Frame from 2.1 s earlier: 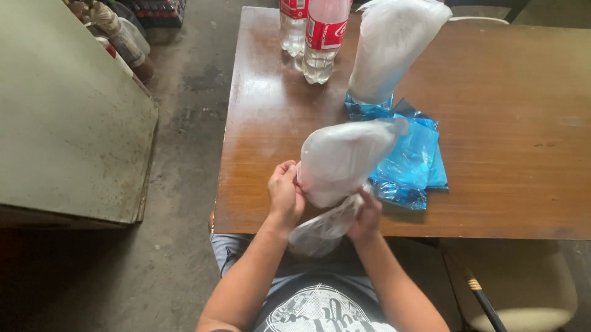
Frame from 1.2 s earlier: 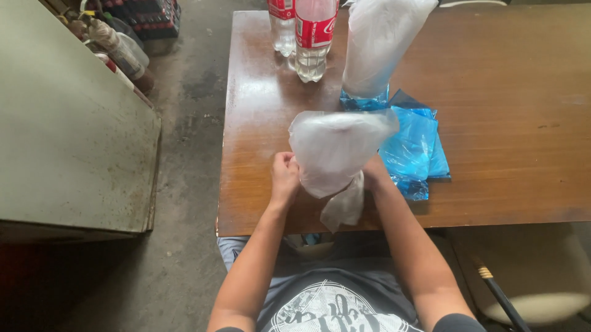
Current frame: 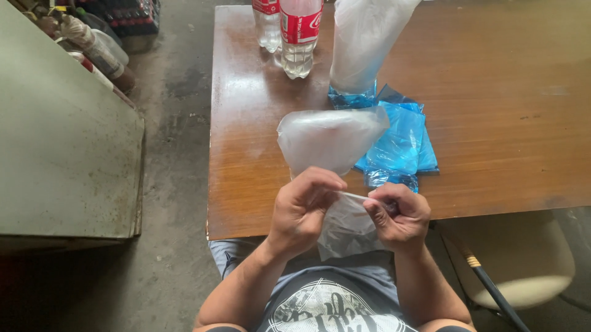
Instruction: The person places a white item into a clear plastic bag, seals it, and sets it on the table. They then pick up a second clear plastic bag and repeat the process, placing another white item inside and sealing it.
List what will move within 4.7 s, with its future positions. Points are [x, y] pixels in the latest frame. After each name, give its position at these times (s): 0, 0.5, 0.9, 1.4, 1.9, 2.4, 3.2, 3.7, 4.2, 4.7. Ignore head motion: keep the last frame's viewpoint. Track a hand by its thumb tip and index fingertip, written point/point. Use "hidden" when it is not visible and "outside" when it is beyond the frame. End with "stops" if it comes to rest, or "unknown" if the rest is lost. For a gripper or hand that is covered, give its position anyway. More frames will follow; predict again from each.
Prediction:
clear plastic bag: [349, 226] [340, 230] [334, 240] [323, 257] [344, 191] [322, 147] [325, 146] [316, 144] [316, 150] [314, 145]
left hand: [340, 193]/[345, 190] [329, 189]/[333, 191] [331, 185]/[331, 189] [327, 187]/[327, 195] [297, 148]/[295, 136] [291, 159]/[283, 154] [299, 152]/[288, 142] [299, 141]/[293, 131] [289, 163]/[286, 152] [282, 156]/[280, 153]
right hand: [365, 202]/[370, 198] [353, 214]/[359, 215] [356, 232]/[369, 237] [366, 241]/[371, 241] [431, 177]/[426, 149] [351, 156]/[344, 152] [353, 148]/[345, 155] [349, 149]/[344, 158] [342, 178]/[335, 169] [335, 179]/[332, 177]

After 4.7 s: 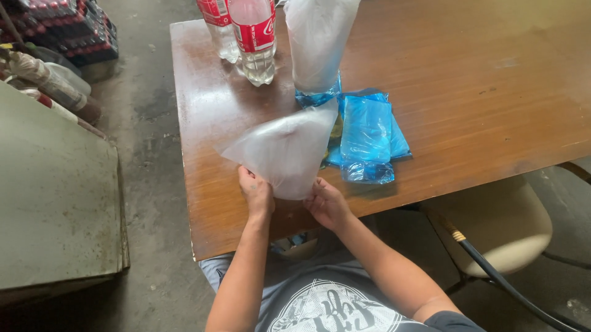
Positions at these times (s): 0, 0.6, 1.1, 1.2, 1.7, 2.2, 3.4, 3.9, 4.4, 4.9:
bottle wrapped in white plastic bags: [289, 159] [289, 159] [287, 164] [286, 160] [287, 157] [286, 162] [285, 158] [265, 154] stops
clear plastic bag: [287, 151] [293, 161] [287, 161] [286, 157] [287, 151] [287, 157] [285, 154] [264, 150] stops
blue plastic packet of bags: [367, 138] [367, 138] [367, 138] [367, 138] [367, 138] [367, 138] [367, 138] [367, 138] [379, 128] [384, 124]
left hand: [257, 167]/[255, 165] [270, 118]/[266, 78] [241, 169]/[259, 131] [248, 165]/[237, 118] [311, 171]/[265, 118] [290, 192]/[250, 140] [306, 195]/[263, 153] [288, 186]/[248, 165] [367, 191]/[365, 190] [374, 157]/[380, 153]
right hand: [312, 182]/[310, 180] [312, 136]/[298, 77] [284, 201]/[303, 147] [309, 195]/[326, 121] [279, 192]/[287, 124] [289, 205]/[299, 139] [278, 187]/[288, 148] [318, 188]/[329, 168] [383, 181]/[393, 160] [380, 163]/[394, 152]

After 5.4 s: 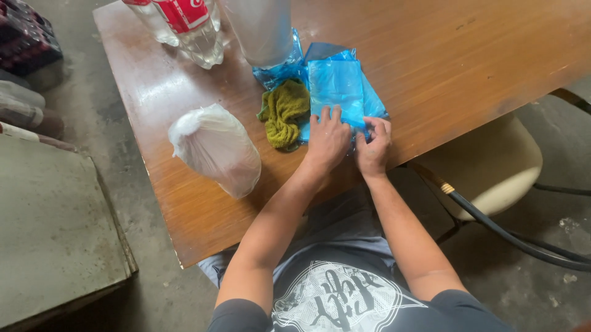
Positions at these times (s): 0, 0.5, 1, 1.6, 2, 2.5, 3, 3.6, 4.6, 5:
bunch of whitish plastic bags: hidden hidden hidden hidden hidden [349, 138] [322, 183] [337, 220] [325, 203] [328, 202]
left hand: [346, 129]/[342, 132] [346, 126]/[343, 129] [351, 124]/[347, 127] [351, 123]/[350, 124] [353, 128]/[354, 129] [343, 148]/[343, 149] [287, 190]/[291, 186] [318, 243]/[322, 239] [310, 238]/[322, 227] [327, 265]/[306, 237]
right hand: [360, 131]/[364, 119] [367, 130]/[371, 120] [364, 128]/[371, 118] [361, 125]/[362, 118] [359, 124]/[366, 114] [359, 115]/[369, 106] [363, 182]/[375, 170] [343, 213]/[343, 192] [329, 223]/[318, 216] [321, 202]/[320, 218]

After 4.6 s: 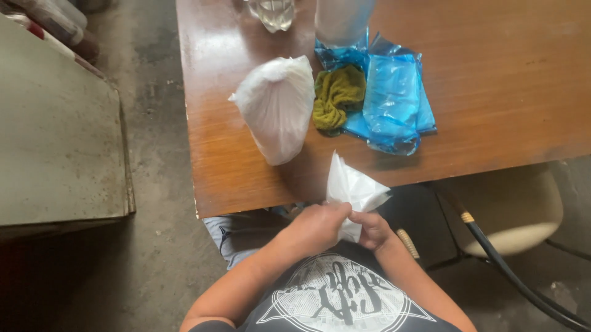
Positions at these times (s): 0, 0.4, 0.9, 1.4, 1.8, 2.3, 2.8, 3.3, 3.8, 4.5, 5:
bunch of whitish plastic bags: [353, 194] [369, 190] [379, 183] [355, 212] [373, 183] [426, 174] [398, 184] [365, 180] [371, 178] [338, 209] [360, 200]
clear plastic bag: hidden hidden hidden hidden hidden hidden hidden hidden [350, 149] [305, 194] [300, 191]
left hand: [335, 222]/[349, 214] [357, 249]/[337, 218] [357, 239]/[338, 215] [354, 230]/[347, 221] [362, 208]/[351, 210] [369, 181]/[366, 174] [346, 116]/[342, 115] [344, 140]/[346, 133] [341, 140]/[351, 132] [284, 153]/[294, 158] [234, 130]/[239, 132]
right hand: [348, 215]/[337, 206] [360, 189]/[353, 204] [403, 158]/[390, 182] [404, 140]/[396, 156] [371, 185]/[342, 164] [452, 140]/[438, 150] [378, 174]/[380, 160] [343, 173]/[343, 175] [363, 164]/[361, 157] [352, 175]/[322, 163] [386, 160]/[384, 147]

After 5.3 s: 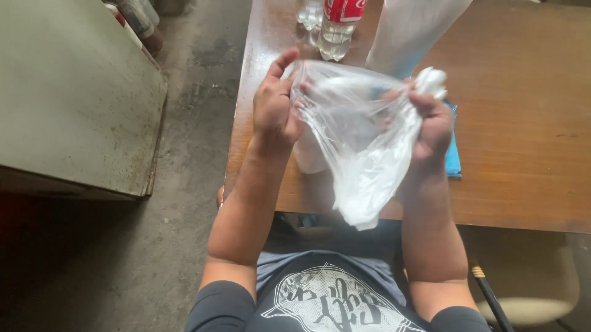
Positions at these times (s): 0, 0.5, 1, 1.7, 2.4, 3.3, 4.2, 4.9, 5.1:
bunch of whitish plastic bags: [392, 152] [349, 187] [388, 185] [375, 195] [370, 195] [359, 207] [363, 204] [361, 196] [360, 197]
clear plastic bag: [349, 115] [336, 116] stops
left hand: [294, 77]/[289, 57] [283, 128]/[284, 127] [364, 215]/[368, 185] [378, 177]/[363, 163] [371, 174]/[355, 167] [358, 183]/[356, 181] [347, 177]/[354, 180] [329, 160]/[327, 155] [334, 168]/[332, 157]
right hand: [410, 101]/[411, 91] [358, 150]/[353, 152] [390, 167]/[392, 157] [359, 185]/[363, 173] [360, 179]/[362, 169] [361, 189]/[363, 186] [353, 196]/[365, 195] [375, 172]/[373, 167] [378, 170]/[374, 168]

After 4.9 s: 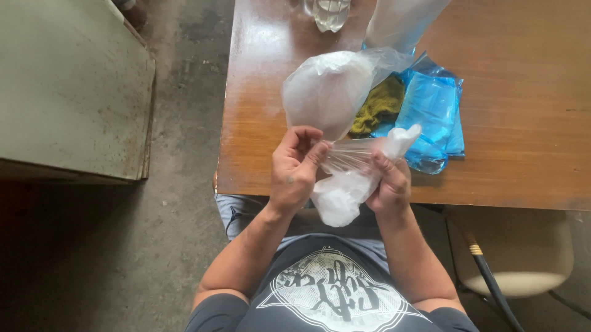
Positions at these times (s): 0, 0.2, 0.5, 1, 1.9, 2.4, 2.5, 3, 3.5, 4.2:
bunch of whitish plastic bags: [360, 180] [358, 181] [357, 182] [352, 198] [401, 124] [329, 197] [334, 189] [375, 172] [393, 172] [366, 184]
clear plastic bag: [349, 157] [343, 158] [342, 165] [336, 180] [339, 71] [335, 102] [346, 91] stops
left hand: [325, 145]/[322, 139] [331, 153]/[328, 141] [323, 146]/[325, 140] [318, 145]/[323, 150] [281, 59]/[274, 38] [286, 104]/[287, 102] [288, 101]/[292, 98] [286, 128]/[285, 128] [378, 160]/[371, 149] [343, 134]/[352, 138]
right hand: [374, 154]/[372, 149] [378, 153]/[374, 151] [374, 155]/[368, 158] [365, 170]/[360, 164] [408, 89]/[393, 87] [343, 154]/[336, 156] [349, 146]/[343, 144] [402, 142]/[392, 141] [420, 161]/[402, 143] [385, 175]/[379, 168]

